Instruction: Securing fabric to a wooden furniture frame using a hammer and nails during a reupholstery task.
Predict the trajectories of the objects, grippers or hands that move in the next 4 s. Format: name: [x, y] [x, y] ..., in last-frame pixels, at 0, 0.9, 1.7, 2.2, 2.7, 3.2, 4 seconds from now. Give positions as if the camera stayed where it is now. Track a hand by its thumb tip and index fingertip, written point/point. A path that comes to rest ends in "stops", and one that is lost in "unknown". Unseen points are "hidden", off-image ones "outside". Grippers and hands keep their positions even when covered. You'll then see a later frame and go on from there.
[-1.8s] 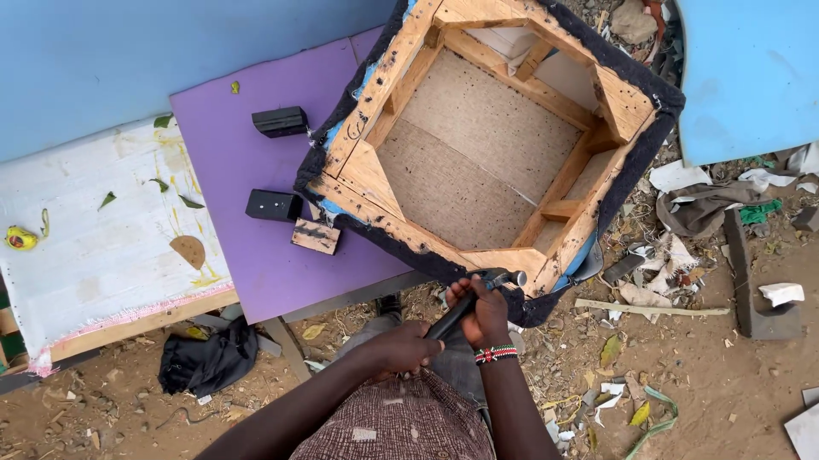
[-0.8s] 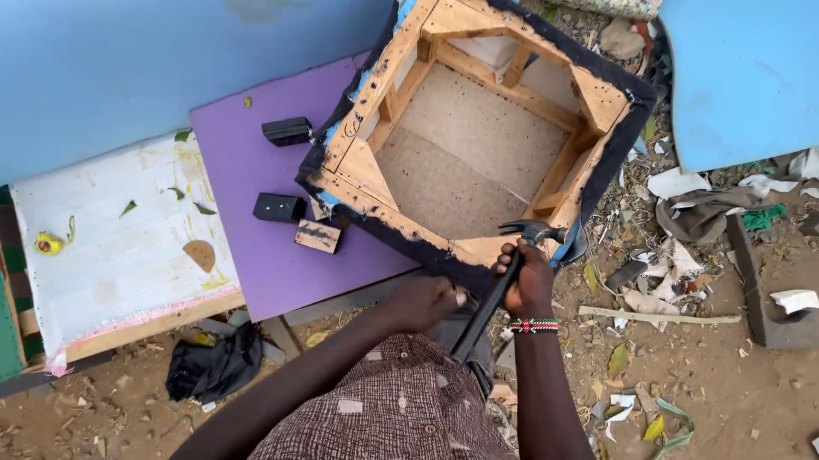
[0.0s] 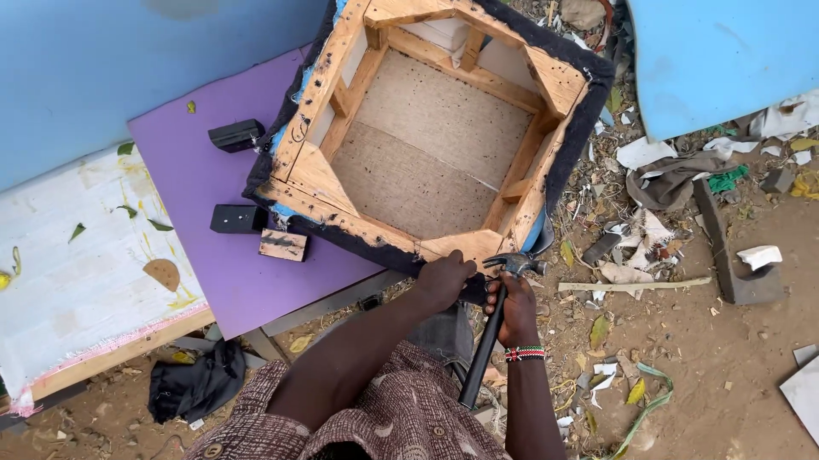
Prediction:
claw hammer with black handle: [495, 313] [466, 322] [462, 287] [439, 262] [440, 278] [463, 308] [512, 290]
left hand: [463, 283]/[470, 268] [461, 276]/[458, 273] [447, 306]/[438, 290] [436, 273]/[435, 291] [435, 291]/[429, 300] [457, 329]/[444, 322] [454, 280]/[444, 261]
right hand: [503, 275]/[502, 278] [479, 281]/[482, 287] [485, 278]/[482, 281] [460, 279]/[464, 278] [476, 290]/[474, 284] [498, 274]/[497, 277] [528, 257]/[524, 256]

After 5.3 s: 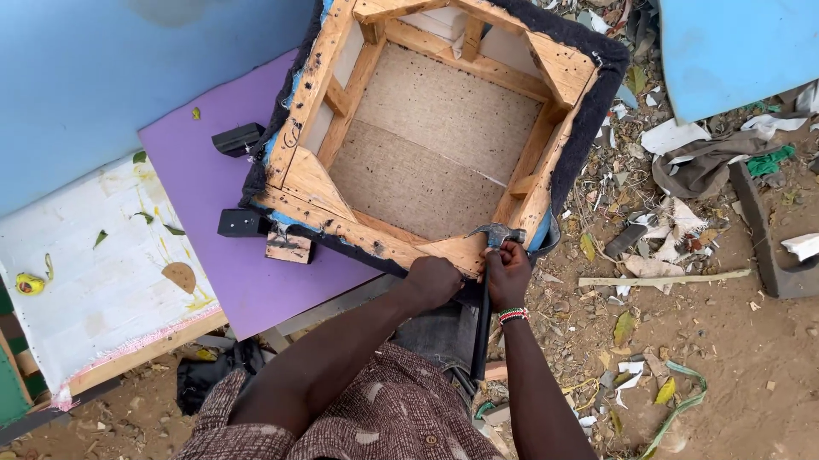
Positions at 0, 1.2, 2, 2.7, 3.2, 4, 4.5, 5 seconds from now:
claw hammer with black handle: [489, 287] [491, 321] [508, 317] [513, 297] [506, 297] [425, 246] [430, 227] [428, 230]
left hand: [459, 286]/[449, 284] [488, 300]/[484, 295] [483, 290]/[481, 282] [474, 296]/[477, 282] [471, 294]/[461, 289] [443, 242]/[442, 239] [432, 232]/[423, 233] [432, 234]/[424, 237]
right hand: [487, 251]/[494, 250] [500, 279]/[482, 273] [516, 289]/[520, 286] [517, 273]/[516, 271] [516, 273]/[512, 275] [481, 268]/[490, 268] [471, 286]/[480, 283] [479, 302]/[487, 314]

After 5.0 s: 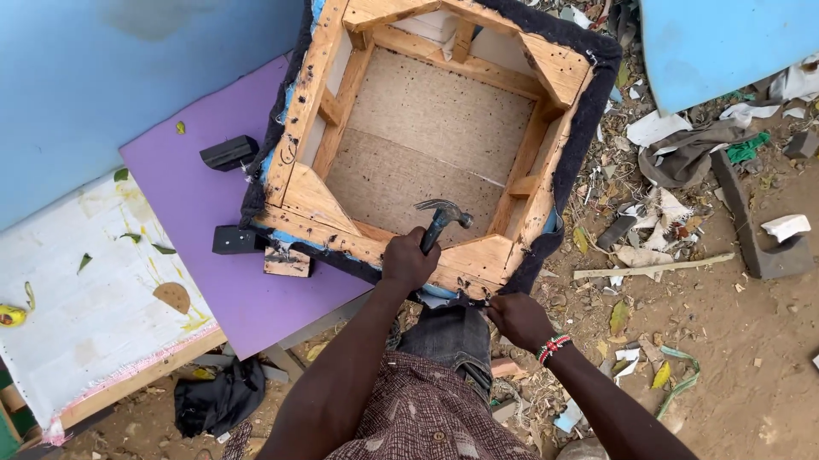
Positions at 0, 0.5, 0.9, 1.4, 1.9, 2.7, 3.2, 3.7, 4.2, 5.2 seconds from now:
claw hammer with black handle: [429, 236] [427, 237] [425, 238] [427, 234] [503, 324] [491, 337] [512, 338] [526, 343] [558, 337] [535, 330]
wooden furniture frame with dark fabric: [433, 130] [424, 134] [426, 131] [430, 131] [428, 128] [434, 108] [449, 114] [439, 120] [435, 111] [429, 106]
left hand: [433, 240]/[425, 244] [432, 245]/[423, 252] [429, 244]/[421, 251] [430, 239]/[426, 245] [501, 296]/[493, 293] [497, 231]/[465, 242] [498, 233]/[463, 247] stops
right hand: [484, 305]/[493, 316] [482, 290]/[473, 300] [479, 291]/[473, 301] [492, 311]/[487, 331] [533, 314]/[516, 306] [521, 307]/[505, 319] [534, 309]/[517, 318] [547, 317]/[531, 324] [568, 308]/[560, 315] [532, 302]/[530, 317]

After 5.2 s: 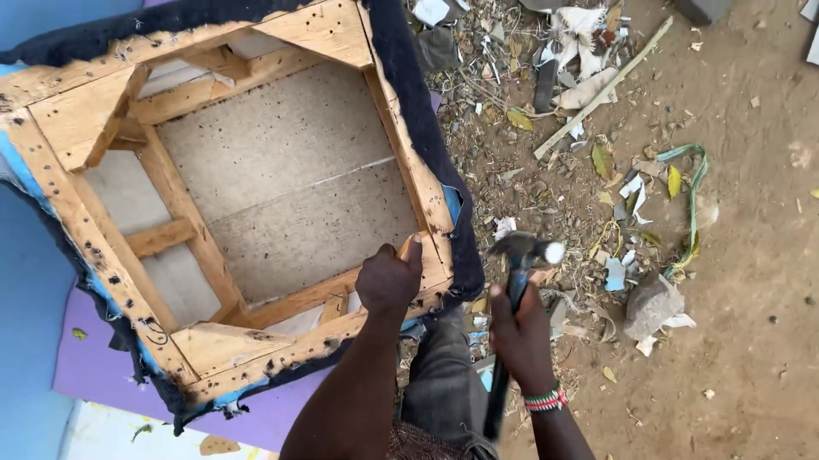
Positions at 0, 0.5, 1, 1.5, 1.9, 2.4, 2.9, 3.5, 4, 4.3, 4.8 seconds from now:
claw hammer with black handle: [511, 319] [531, 287] [515, 280] [498, 321] [529, 318] [567, 268] [531, 291] [526, 283] [508, 276] [538, 294] [535, 289]
wooden furniture frame with dark fabric: [237, 189] [234, 194] [231, 189] [233, 199] [247, 206] [288, 208] [262, 244] [269, 237] [265, 238] [276, 232] [257, 247]
left hand: [416, 240]/[395, 263] [417, 240]/[397, 264] [418, 239]/[397, 262] [419, 242]/[399, 266] [421, 241]/[395, 253] [479, 276]/[457, 281] [497, 297]/[495, 311] [488, 284]/[484, 280] [486, 288]/[487, 293] [505, 295]/[509, 305] [496, 339]/[497, 331]
right hand: [489, 295]/[498, 307] [510, 283]/[519, 292] [472, 276]/[507, 279] [485, 311]/[509, 308] [507, 293]/[509, 299] [530, 258]/[537, 268] [477, 289]/[492, 285] [474, 272]/[501, 277] [457, 267]/[480, 270] [504, 294]/[531, 291] [511, 300]/[524, 286]

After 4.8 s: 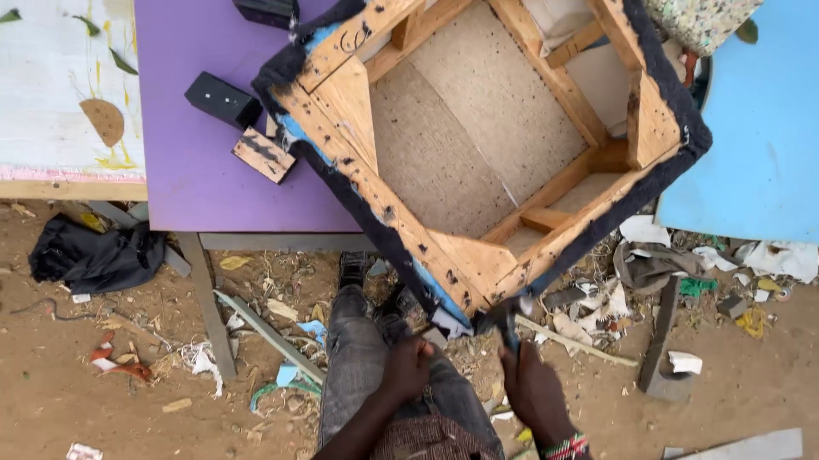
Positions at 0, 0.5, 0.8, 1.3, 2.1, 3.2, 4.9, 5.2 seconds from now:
claw hammer with black handle: [518, 364] [404, 267] [412, 264] [413, 257] [406, 254] [313, 188] [431, 104] [554, 236]
wooden furniture frame with dark fabric: [482, 118] [472, 113] [473, 119] [482, 124] [503, 127] [486, 116] [508, 40] [497, 31]
left hand: [428, 355]/[432, 353] [454, 241]/[444, 230] [455, 240]/[450, 238] [455, 221]/[451, 220] [461, 234]/[450, 212] [347, 121]/[278, 147] [450, 32]/[443, 46] [523, 162]/[513, 183]
right hand: [498, 350]/[510, 355] [489, 319]/[489, 305] [480, 317]/[484, 315] [520, 358]/[524, 382] [465, 325]/[468, 323] [522, 249]/[551, 264] [540, 155]/[557, 135] [550, 203]/[525, 207]

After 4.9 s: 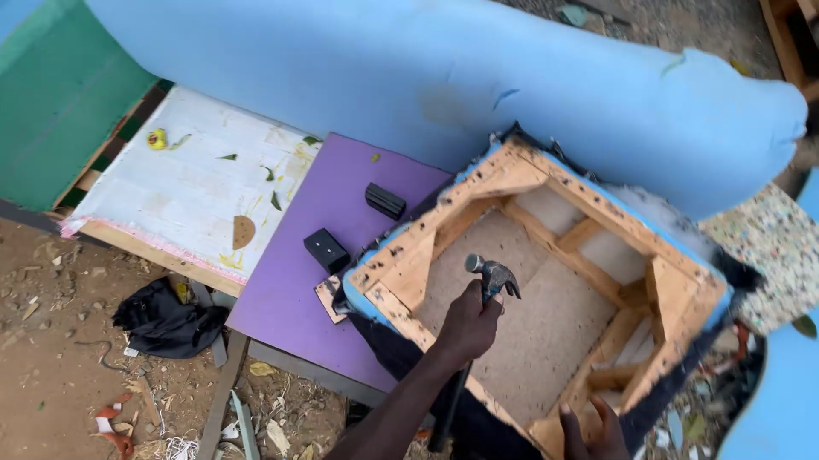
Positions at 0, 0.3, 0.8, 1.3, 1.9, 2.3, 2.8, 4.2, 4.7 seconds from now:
claw hammer with black handle: [471, 335] outside outside outside outside outside outside outside outside
wooden furniture frame with dark fabric: [537, 313] [531, 304] [517, 303] [515, 302] [516, 309] [512, 302] [508, 310] stops
left hand: [497, 295]/[491, 299] [529, 411]/[519, 424] outside/[486, 457] [492, 405]/[484, 394] [487, 388]/[468, 387] [490, 392]/[463, 392] [482, 396]/[460, 398] [474, 392]/[454, 401] [473, 387]/[454, 395]
right hand: [551, 404]/[572, 390] [547, 458]/[526, 449] outside outside outside outside outside outside outside

